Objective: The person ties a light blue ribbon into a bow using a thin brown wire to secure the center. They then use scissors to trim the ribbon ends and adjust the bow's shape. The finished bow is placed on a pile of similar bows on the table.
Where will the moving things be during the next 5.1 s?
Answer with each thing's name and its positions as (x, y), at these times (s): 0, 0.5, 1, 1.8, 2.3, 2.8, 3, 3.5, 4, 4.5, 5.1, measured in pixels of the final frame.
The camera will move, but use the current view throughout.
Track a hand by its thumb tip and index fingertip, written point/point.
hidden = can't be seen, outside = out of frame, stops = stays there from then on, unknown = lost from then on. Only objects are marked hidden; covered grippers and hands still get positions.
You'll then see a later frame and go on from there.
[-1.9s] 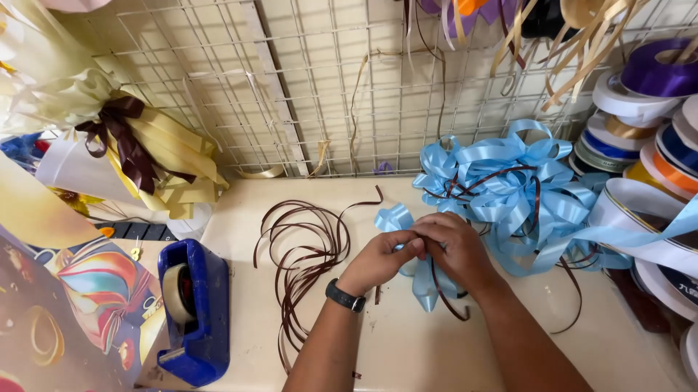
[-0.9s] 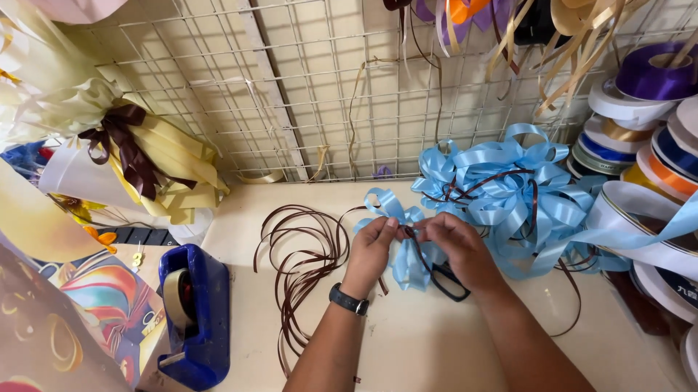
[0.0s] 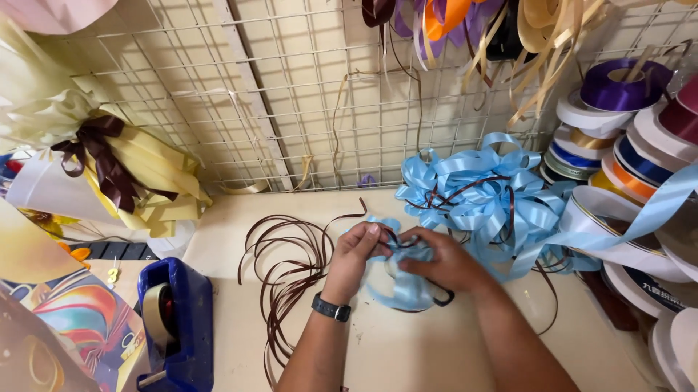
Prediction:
light blue ribbon bow with thin brown tie: (399, 265) (499, 168) (411, 256) stops
long light blue satin ribbon: (638, 223) (638, 223) (632, 222) outside outside outside outside outside outside (411, 278) (351, 238)
left hand: (376, 227)/(385, 235) (381, 224)/(383, 216) (403, 245)/(403, 243) outside outside outside outside outside (426, 388)/(418, 390) (374, 238)/(376, 227) (353, 217)/(353, 213)
right hand: (400, 263)/(398, 236) (482, 206)/(498, 183) (532, 263)/(524, 255) outside outside outside outside outside/(539, 387) outside/(485, 365) (396, 227)/(395, 236) (385, 260)/(381, 260)

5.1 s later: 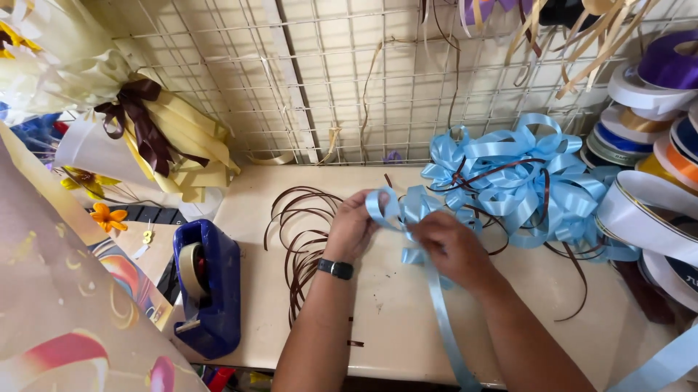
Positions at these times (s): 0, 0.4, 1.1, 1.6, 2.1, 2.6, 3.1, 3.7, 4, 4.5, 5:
light blue ribbon bow with thin brown tie: (422, 218) (422, 218) (422, 218) (422, 218) (422, 218) (422, 218) (436, 156) (410, 187) stops
long light blue satin ribbon: (393, 212) (431, 224) (426, 227) (429, 228) (417, 230) (396, 213) (425, 231) (434, 274) (420, 260) (429, 219) (421, 221)
left hand: (385, 195)/(384, 192) (426, 243)/(430, 230) (427, 226)/(428, 213) (423, 228)/(424, 220) (419, 233)/(421, 227) (401, 209)/(400, 203) (423, 234)/(423, 227) (429, 272)/(430, 264) (411, 259)/(411, 253) (409, 217)/(410, 212) (388, 218)/(387, 219)
right hand: (415, 239)/(412, 239) (449, 219)/(431, 205) (434, 220)/(433, 214) (440, 226)/(437, 216) (433, 234)/(428, 228) (445, 235)/(455, 192) (449, 216)/(458, 175) (432, 251)/(437, 262) (431, 249)/(438, 247) (436, 231)/(440, 210) (473, 231)/(457, 241)

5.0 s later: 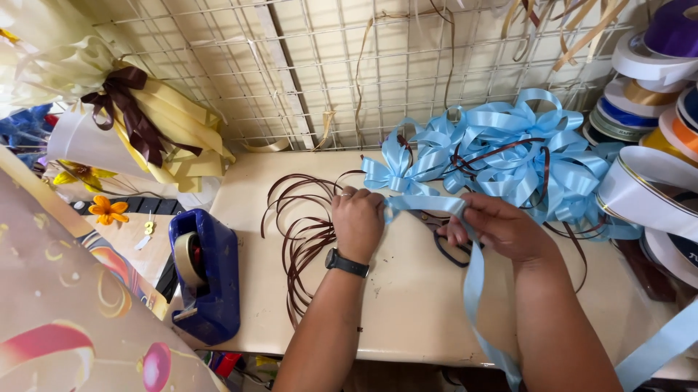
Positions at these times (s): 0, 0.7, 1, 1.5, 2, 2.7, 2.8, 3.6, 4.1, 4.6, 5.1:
long light blue satin ribbon: (414, 204) (417, 198) (418, 198) (418, 200) (418, 209) (420, 211) (421, 215) (370, 180) (342, 180) (395, 198) (369, 182)
left hand: (382, 202)/(381, 203) (420, 207)/(416, 201) (421, 206)/(418, 201) (424, 209)/(421, 205) (421, 212)/(418, 208) (419, 222)/(420, 215) (424, 227)/(425, 219) (375, 183)/(378, 177) (347, 179)/(354, 172) (396, 193)/(400, 190) (370, 179)/(373, 176)
right hand: (466, 212)/(450, 223) (433, 210)/(426, 188) (432, 208)/(428, 200) (432, 208)/(428, 199) (432, 213)/(424, 209) (429, 225)/(425, 220) (429, 230)/(426, 221) (415, 244)/(413, 237) (492, 160)/(479, 145) (437, 191)/(425, 170) (418, 224)/(412, 219)

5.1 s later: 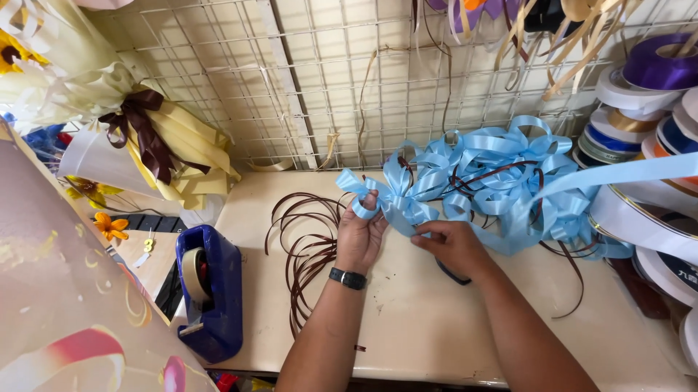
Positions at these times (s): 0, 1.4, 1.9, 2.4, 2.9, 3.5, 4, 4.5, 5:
long light blue satin ribbon: (371, 199) (419, 220) (423, 235) (430, 232) (409, 213) (419, 219) stops
left hand: (372, 197)/(375, 194) (425, 228)/(422, 221) (434, 244)/(430, 234) (433, 242)/(430, 239) (386, 216)/(392, 212) (406, 214)/(409, 214) (422, 226)/(420, 219) stops
right hand: (418, 240)/(412, 235) (429, 226)/(439, 216) (433, 241)/(440, 224) (441, 229)/(445, 213) (552, 181)/(529, 204) (463, 207)/(438, 218) (444, 217)/(445, 209) (429, 216)/(429, 211) (431, 220)/(432, 214)

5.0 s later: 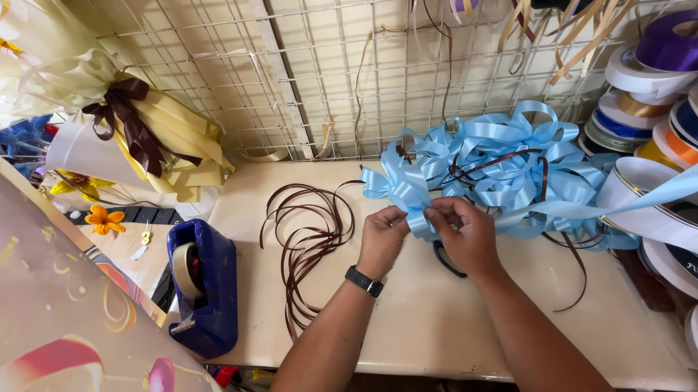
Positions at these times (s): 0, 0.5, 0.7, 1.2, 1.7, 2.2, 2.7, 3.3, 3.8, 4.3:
long light blue satin ribbon: (416, 207) (421, 214) (423, 217) (422, 220) (344, 190) (352, 199) (387, 198) (388, 209) (420, 213) (419, 216)
left hand: (419, 215)/(418, 212) (420, 224)/(421, 218) (423, 225)/(423, 218) (423, 234)/(425, 224) (344, 192)/(348, 189) (350, 194)/(356, 193) (381, 203)/(382, 197) (387, 208)/(387, 203) (426, 220)/(422, 213) (421, 223)/(418, 223)
right hand: (429, 212)/(431, 206) (433, 223)/(432, 217) (432, 227)/(429, 218) (429, 234)/(429, 216) (460, 208)/(456, 201) (401, 224)/(390, 227) (429, 217)/(443, 198) (444, 213)/(439, 204) (431, 217)/(437, 199) (430, 220)/(435, 209)

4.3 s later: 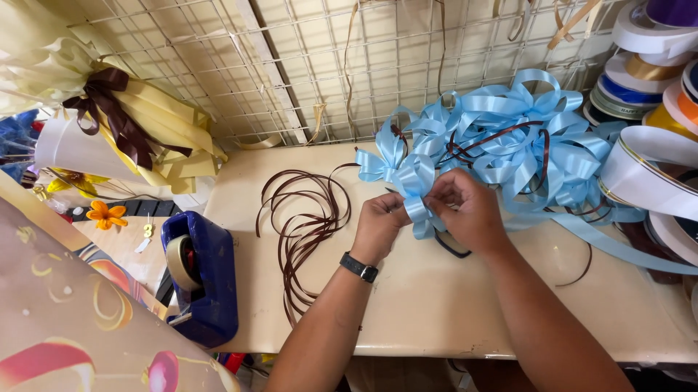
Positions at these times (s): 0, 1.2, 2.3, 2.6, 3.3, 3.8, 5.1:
long light blue satin ribbon: (418, 196) (394, 186) (435, 225) (435, 211) (417, 187) (415, 180) (320, 166)
left hand: (420, 203)/(417, 203) (382, 189)/(389, 183) (422, 221)/(427, 214) (415, 203)/(418, 202) (419, 203)/(416, 192) (419, 200)/(419, 191) (333, 171)/(330, 165)
right hand: (428, 200)/(434, 188) (490, 172)/(496, 162) (438, 207)/(435, 201) (453, 205)/(453, 187) (460, 178)/(465, 174) (427, 192)/(429, 191) (456, 173)/(460, 175)

